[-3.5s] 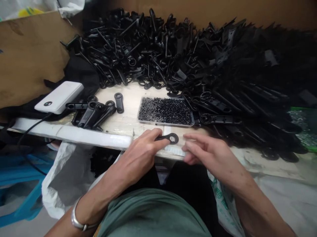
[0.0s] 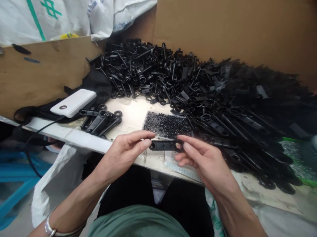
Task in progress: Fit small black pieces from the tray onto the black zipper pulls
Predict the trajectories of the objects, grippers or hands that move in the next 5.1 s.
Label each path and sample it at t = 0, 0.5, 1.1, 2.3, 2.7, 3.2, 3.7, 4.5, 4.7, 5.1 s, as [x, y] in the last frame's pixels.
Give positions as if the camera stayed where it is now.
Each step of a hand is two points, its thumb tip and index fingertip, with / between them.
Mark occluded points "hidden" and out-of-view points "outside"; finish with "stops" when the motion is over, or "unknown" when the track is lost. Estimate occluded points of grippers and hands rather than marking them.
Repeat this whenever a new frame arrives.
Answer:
black zipper pull: [166, 145] [166, 147] [170, 153] [165, 153] stops
left hand: [153, 141]/[156, 136] [157, 152]/[163, 144] [160, 157]/[164, 149] [144, 132]/[145, 136] [148, 129]/[149, 134] [154, 123]/[155, 129] [154, 118]/[154, 122] [170, 139]/[173, 133] [168, 140]/[173, 136] [166, 140]/[174, 137]
right hand: [182, 142]/[178, 136] [180, 146]/[177, 139] [178, 154]/[172, 146] [169, 132]/[171, 138] [172, 130]/[172, 136] [183, 129]/[182, 130] [184, 131]/[185, 132] [176, 141]/[177, 137] [175, 143]/[175, 138] [171, 139]/[171, 143]

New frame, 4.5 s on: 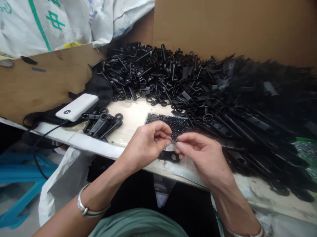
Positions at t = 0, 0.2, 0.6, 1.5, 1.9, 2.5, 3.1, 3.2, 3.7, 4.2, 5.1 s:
small black piece: [174, 141] [173, 141] [172, 142] [172, 136] [174, 139] [176, 142] [177, 145] [177, 145] [175, 153] [184, 158] hidden
left hand: [170, 141]/[173, 136] [167, 143]/[173, 138] [166, 143]/[173, 140] [168, 138]/[176, 132] [162, 131]/[167, 132] [172, 143]/[177, 144] [174, 148]/[180, 149] [174, 149]/[179, 149] [172, 152]/[179, 154] [158, 156]/[161, 153] [162, 165]/[166, 164]
right hand: [175, 143]/[177, 139] [174, 145]/[174, 140] [171, 141]/[171, 146] [173, 137]/[173, 142] [175, 137]/[177, 144] [179, 144]/[178, 141] [176, 148]/[178, 144] [176, 148]/[178, 145] [178, 154]/[174, 155] [187, 158]/[185, 160] [180, 165]/[180, 170]

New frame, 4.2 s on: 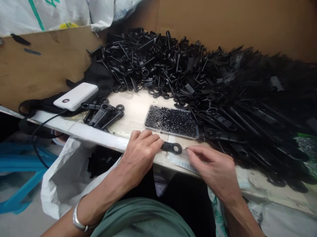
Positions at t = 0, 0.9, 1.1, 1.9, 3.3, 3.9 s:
black zipper pull: [166, 147] [169, 152] [169, 153] [166, 151] [180, 158] [184, 151]
left hand: [160, 148]/[163, 145] [164, 156]/[168, 155] [163, 156]/[169, 154] [162, 161]/[178, 159] [163, 165]/[187, 162] [160, 159]/[185, 155]
right hand: [189, 150]/[187, 152] [182, 156]/[182, 161] [183, 158]/[183, 165] [182, 154]/[187, 165] [198, 160]/[191, 147] [195, 152]/[191, 140]

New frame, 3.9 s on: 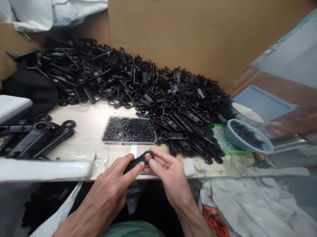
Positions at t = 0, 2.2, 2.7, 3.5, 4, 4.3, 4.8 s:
black zipper pull: [52, 145] [125, 156] [125, 159] stops
left hand: [120, 175]/[143, 164] [117, 161]/[122, 157] [122, 166]/[127, 157] [121, 165]/[125, 160] [120, 166]/[126, 162] stops
right hand: [149, 158]/[148, 147] [156, 147]/[154, 143] [140, 135]/[141, 139] [137, 154]/[130, 157] [139, 159]/[136, 163] [137, 158]/[136, 162] [136, 157]/[135, 161]

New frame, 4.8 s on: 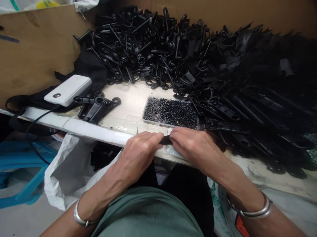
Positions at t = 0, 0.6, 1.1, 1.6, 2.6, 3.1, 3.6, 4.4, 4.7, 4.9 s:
small black piece: hidden hidden hidden hidden hidden hidden hidden [171, 122] [171, 127] [172, 129]
left hand: [160, 145]/[163, 141] [159, 145]/[163, 139] [159, 145]/[163, 141] [160, 144]/[164, 142] [163, 147]/[164, 142] [147, 115]/[146, 120] [163, 114]/[161, 122] [167, 122]/[169, 123] [168, 126]/[171, 129] [169, 129]/[172, 134]
right hand: [176, 140]/[173, 143] [185, 142]/[178, 139] [175, 138]/[168, 138] [177, 140]/[171, 141] [195, 132]/[190, 126] [176, 120]/[178, 124] unknown

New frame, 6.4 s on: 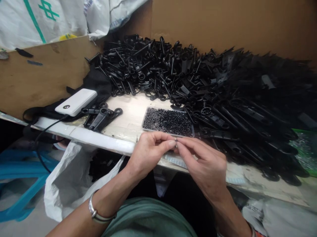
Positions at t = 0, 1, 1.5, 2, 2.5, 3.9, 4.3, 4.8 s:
black zipper pull: hidden [161, 147] [164, 150] [164, 150] [164, 150] [156, 138] [157, 142] [159, 140]
small black piece: [176, 141] [178, 142] [172, 148] hidden hidden hidden hidden hidden
left hand: [179, 142]/[179, 143] [167, 150]/[172, 144] [159, 153]/[165, 147] [157, 154]/[164, 147] [157, 153]/[165, 148] [151, 141]/[159, 137] [155, 146]/[160, 142] [161, 150]/[166, 147]
right hand: [180, 144]/[174, 141] [180, 144]/[177, 143] [176, 151]/[173, 152] [173, 152]/[173, 157] [174, 154]/[173, 159] [190, 149]/[186, 151] stops

